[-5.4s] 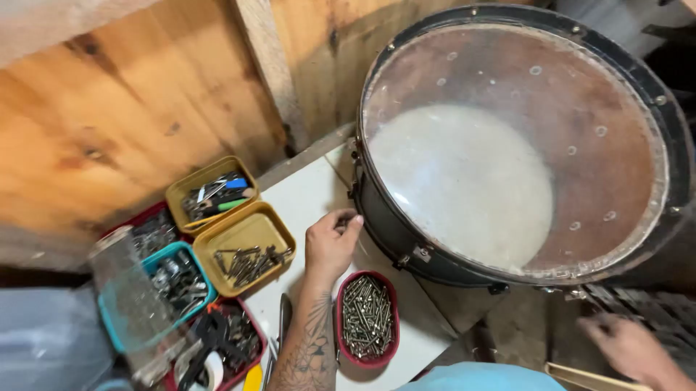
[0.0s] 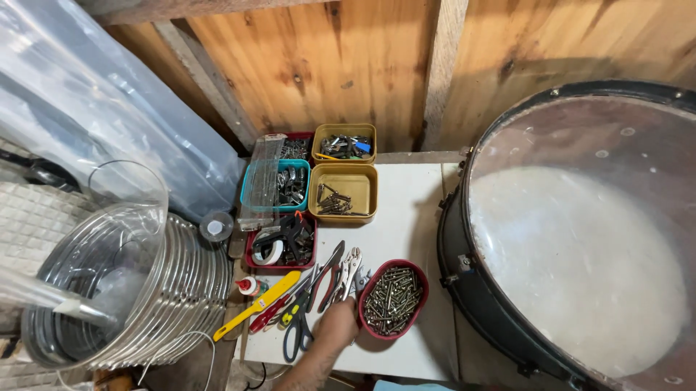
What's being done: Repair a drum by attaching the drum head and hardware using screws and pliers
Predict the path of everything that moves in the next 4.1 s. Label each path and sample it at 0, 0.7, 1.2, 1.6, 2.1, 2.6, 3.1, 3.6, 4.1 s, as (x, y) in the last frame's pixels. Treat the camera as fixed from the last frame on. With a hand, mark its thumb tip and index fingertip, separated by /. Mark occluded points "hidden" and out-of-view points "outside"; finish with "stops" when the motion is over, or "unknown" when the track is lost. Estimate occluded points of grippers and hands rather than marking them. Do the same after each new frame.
red-handled cutting pliers: (358, 289) (333, 315) (367, 345) outside outside outside outside outside outside
left hand: (354, 323)/(356, 316) (338, 321)/(337, 322) (385, 349)/(383, 349) outside outside/(500, 390) outside/(513, 390) outside outside outside

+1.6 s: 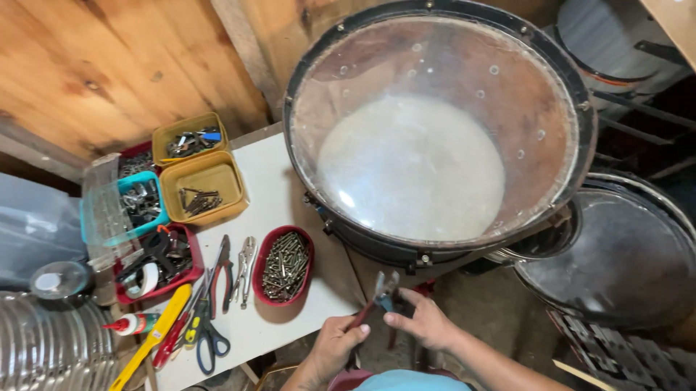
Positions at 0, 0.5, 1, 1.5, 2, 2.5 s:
red-handled cutting pliers: (382, 301) (413, 286) stops
left hand: (368, 327)/(364, 336) (429, 349)/(380, 296) (450, 361)/(382, 289) (461, 365)/(391, 291) (450, 366)/(395, 291) (453, 367)/(394, 291)
right hand: (386, 315)/(387, 299) (405, 290)/(410, 303) (409, 283)/(403, 303) (408, 282)/(406, 300) (406, 286)/(412, 308) (406, 285)/(421, 310)

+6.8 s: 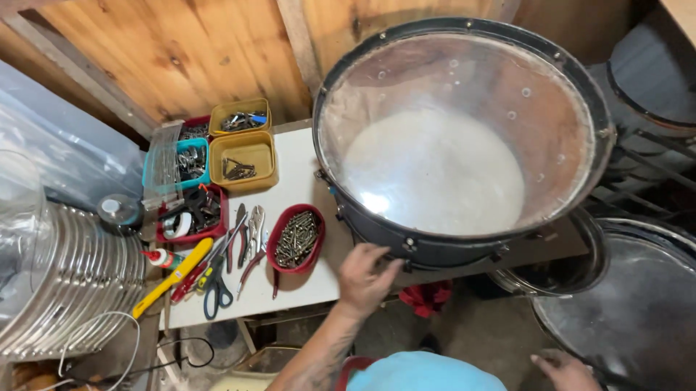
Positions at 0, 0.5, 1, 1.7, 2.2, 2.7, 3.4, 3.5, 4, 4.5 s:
left hand: (396, 259)/(384, 249) (410, 256)/(404, 254) (397, 263)/(395, 254) (395, 232)/(394, 224) (393, 232)/(394, 225) (393, 231)/(395, 226) (399, 264)/(394, 259) (402, 261)/(394, 259) (402, 258)/(390, 269) (399, 258)/(392, 264)

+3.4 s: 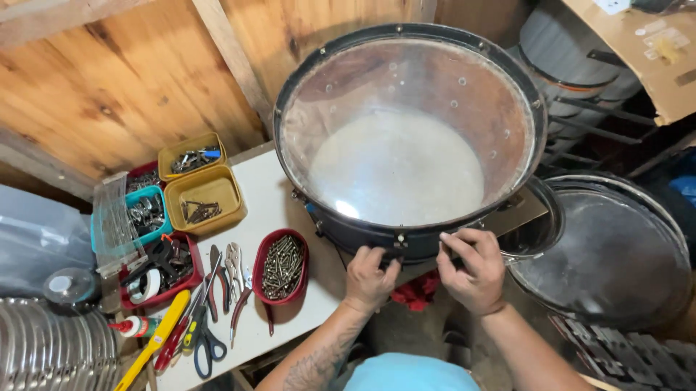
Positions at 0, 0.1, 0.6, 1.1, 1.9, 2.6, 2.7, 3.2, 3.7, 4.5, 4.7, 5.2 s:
left hand: (393, 258)/(387, 254) (395, 254)/(386, 254) (394, 251)/(385, 265) (391, 253)/(386, 260) (387, 252)/(383, 261) (395, 251)/(388, 247) (409, 242)/(394, 243) (411, 236)/(397, 242) (413, 231)/(399, 242) (411, 244)/(399, 242) stops
right hand: (442, 242)/(440, 235) (443, 245)/(439, 238) (422, 274)/(419, 254) (415, 263)/(416, 251) (412, 253)/(415, 250) (405, 253)/(420, 260) (405, 254)/(420, 260) (406, 250)/(417, 255) (411, 251)/(414, 252) (404, 250)/(408, 251) (404, 252)/(410, 253) (407, 252)/(413, 254)

